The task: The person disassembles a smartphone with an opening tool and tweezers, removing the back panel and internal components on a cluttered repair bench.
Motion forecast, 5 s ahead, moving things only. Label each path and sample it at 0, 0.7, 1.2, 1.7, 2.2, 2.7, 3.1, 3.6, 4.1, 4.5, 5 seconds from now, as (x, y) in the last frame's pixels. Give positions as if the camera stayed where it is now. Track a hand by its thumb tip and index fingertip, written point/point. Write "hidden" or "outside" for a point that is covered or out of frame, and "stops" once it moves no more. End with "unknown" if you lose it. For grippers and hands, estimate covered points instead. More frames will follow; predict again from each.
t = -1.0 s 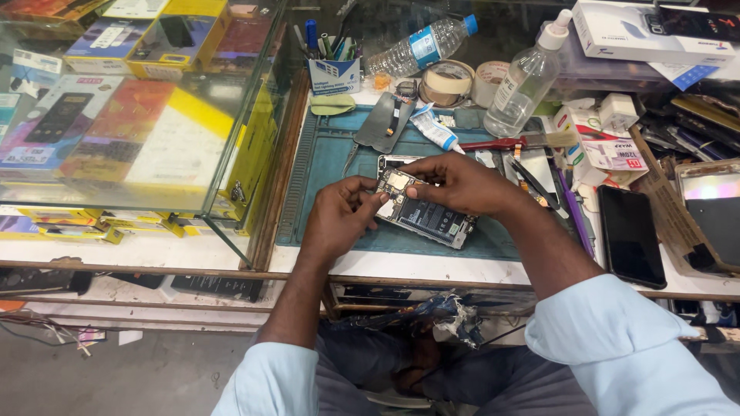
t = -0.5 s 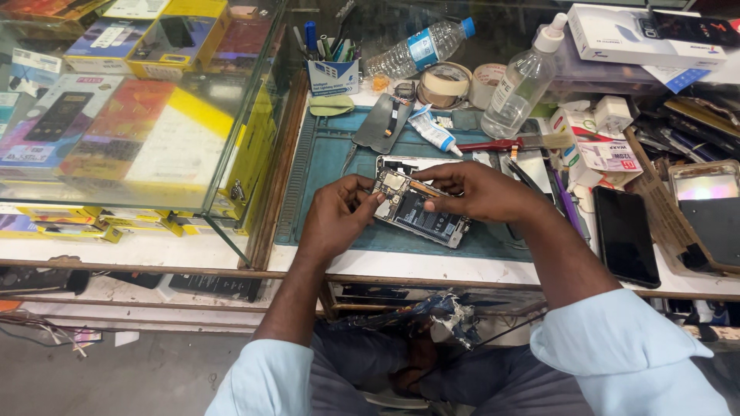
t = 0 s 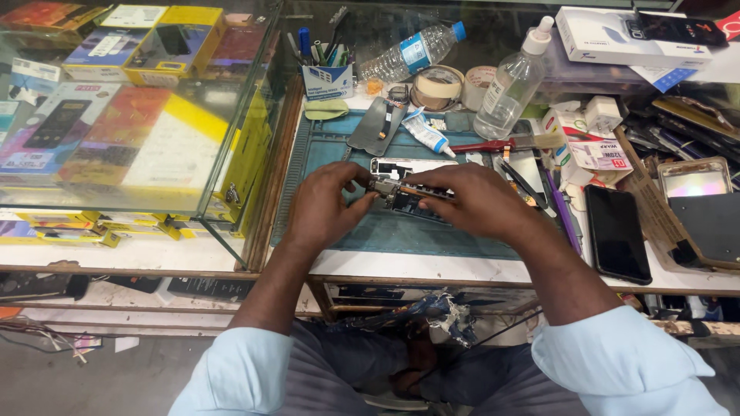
opened smartphone body: (414, 196) (401, 220) (402, 221) (405, 224) (407, 227) (408, 226) (411, 226) stops
black tweezers: (523, 185) (523, 185) (523, 185) (523, 185) (523, 185) (523, 185) (523, 185) (521, 185) (514, 173) (533, 162) (523, 175)
left hand: (372, 200)/(366, 185) (364, 228)/(367, 215) (360, 228)/(361, 223) (365, 230)/(360, 230) (366, 231)/(363, 233) (370, 235)/(369, 231) (402, 247)/(381, 210) (403, 250)/(378, 208) (394, 243)/(368, 195) (388, 233)/(369, 197) (380, 224)/(368, 197)
right hand: (421, 209)/(406, 181) (416, 238)/(410, 222) (413, 248)/(409, 227) (428, 252)/(418, 236) (429, 253)/(420, 241) (448, 254)/(440, 241) (455, 270)/(447, 253) (534, 209)/(537, 199) (515, 180)/(518, 165) (534, 174)/(538, 156) (527, 178)/(530, 165)

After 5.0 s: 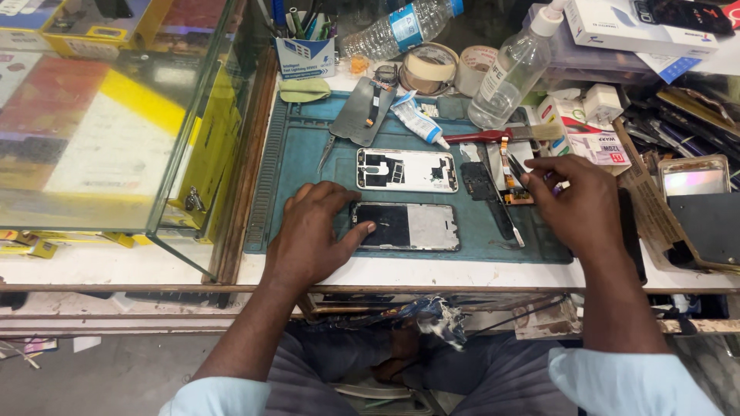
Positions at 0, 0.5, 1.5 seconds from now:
left hand: (370, 230)/(355, 199) (366, 230)/(356, 200) (339, 208)/(342, 206)
right hand: (527, 178)/(531, 163) (538, 214)/(538, 215) (525, 249)/(521, 238)

